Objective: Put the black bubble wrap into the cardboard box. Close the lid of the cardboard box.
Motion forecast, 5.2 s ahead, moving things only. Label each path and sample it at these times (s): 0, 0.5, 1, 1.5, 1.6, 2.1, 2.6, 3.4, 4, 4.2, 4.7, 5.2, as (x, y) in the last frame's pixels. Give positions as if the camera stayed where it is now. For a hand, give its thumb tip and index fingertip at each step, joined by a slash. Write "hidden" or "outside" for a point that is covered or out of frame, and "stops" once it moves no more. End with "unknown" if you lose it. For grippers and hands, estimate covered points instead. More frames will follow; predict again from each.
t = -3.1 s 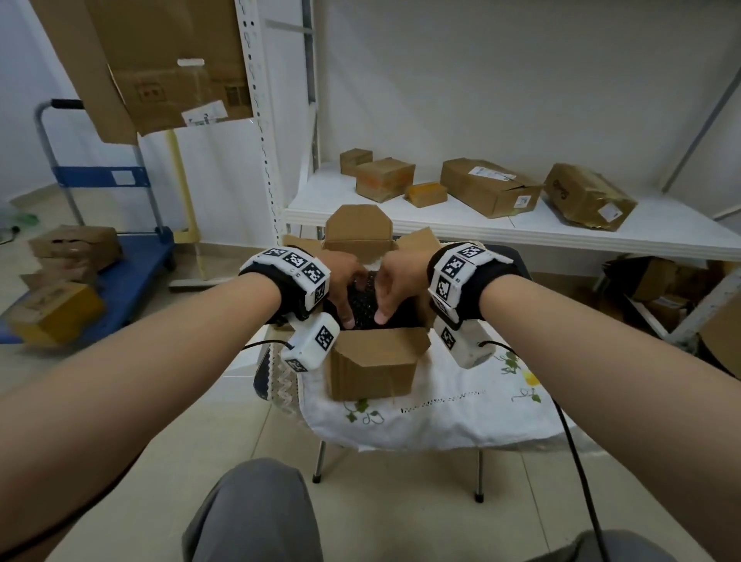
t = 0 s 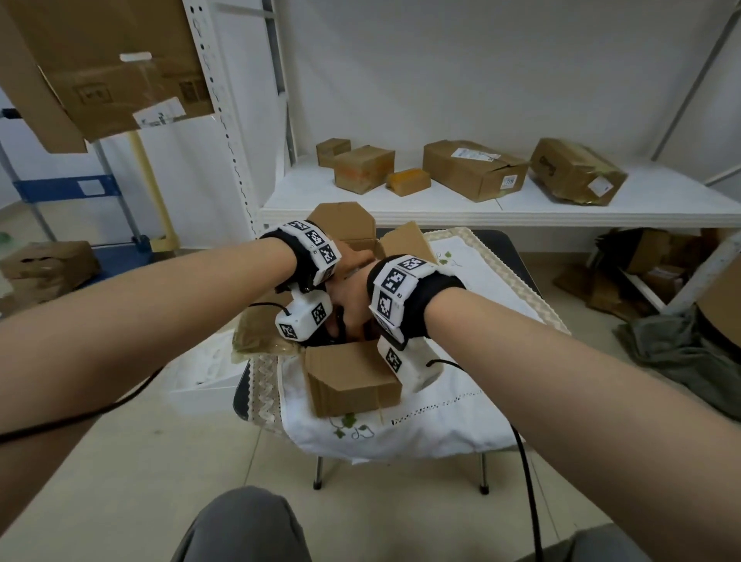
black bubble wrap: hidden (356, 325) (344, 314) (341, 320) (340, 320) (332, 321) (332, 313) stops

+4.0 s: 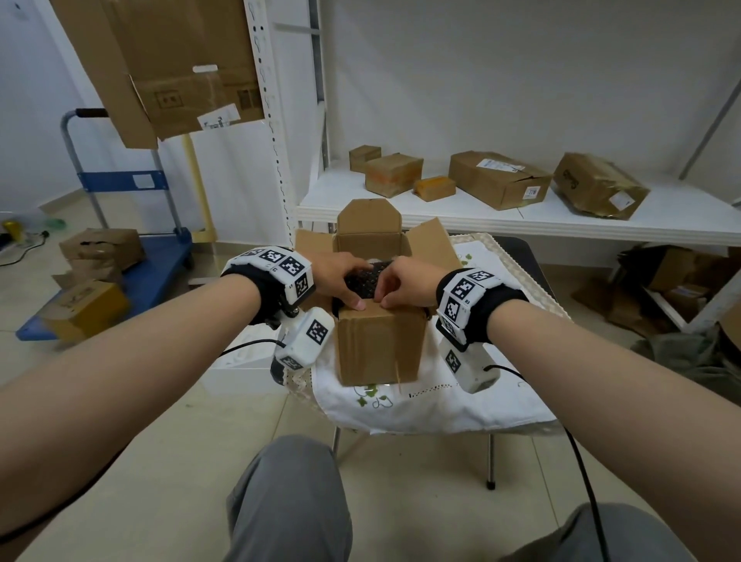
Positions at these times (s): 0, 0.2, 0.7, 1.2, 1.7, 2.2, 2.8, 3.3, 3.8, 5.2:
cardboard box with flaps: (377, 315) (378, 315) (378, 316) (379, 315) (380, 314) (380, 313) (380, 313) (380, 312) (378, 312) (396, 266)
left hand: (362, 307)/(370, 279) (366, 295)/(364, 270) (371, 245)/(347, 191) (388, 273)/(363, 266) (374, 310)/(364, 256) (373, 310)/(364, 259) (378, 307)/(361, 265) (350, 228)/(332, 227) (357, 274)/(341, 237) (386, 222)/(392, 230)
right hand: (381, 302)/(377, 299) (362, 309)/(382, 310) (369, 326)/(379, 312) (370, 324)/(380, 314) (372, 296)/(385, 301) (428, 230)/(419, 225) (386, 293)/(381, 279) (392, 291)/(386, 278) (396, 282)/(386, 266) (408, 233)/(402, 241)

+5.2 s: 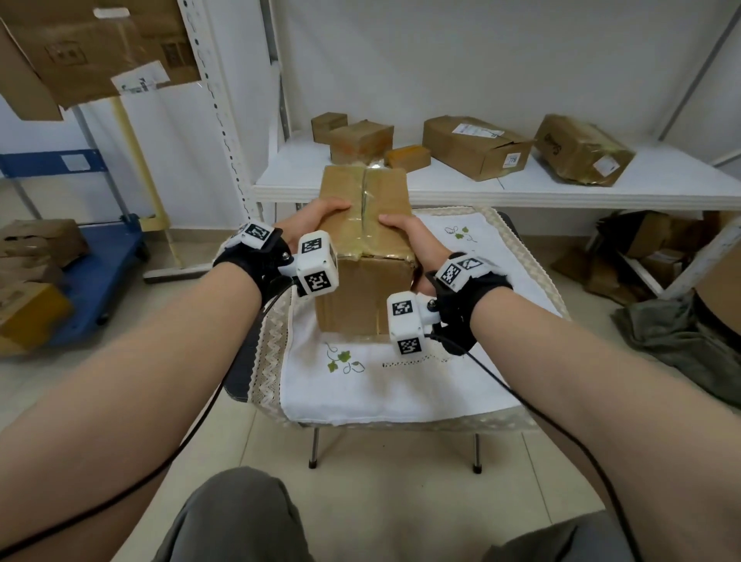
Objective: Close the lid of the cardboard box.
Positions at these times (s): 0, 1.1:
cardboard box with flaps: (365, 255) (431, 278)
left hand: (350, 202)/(357, 212) (423, 227)/(402, 243)
right hand: (376, 216)/(370, 225) (446, 241)/(455, 247)

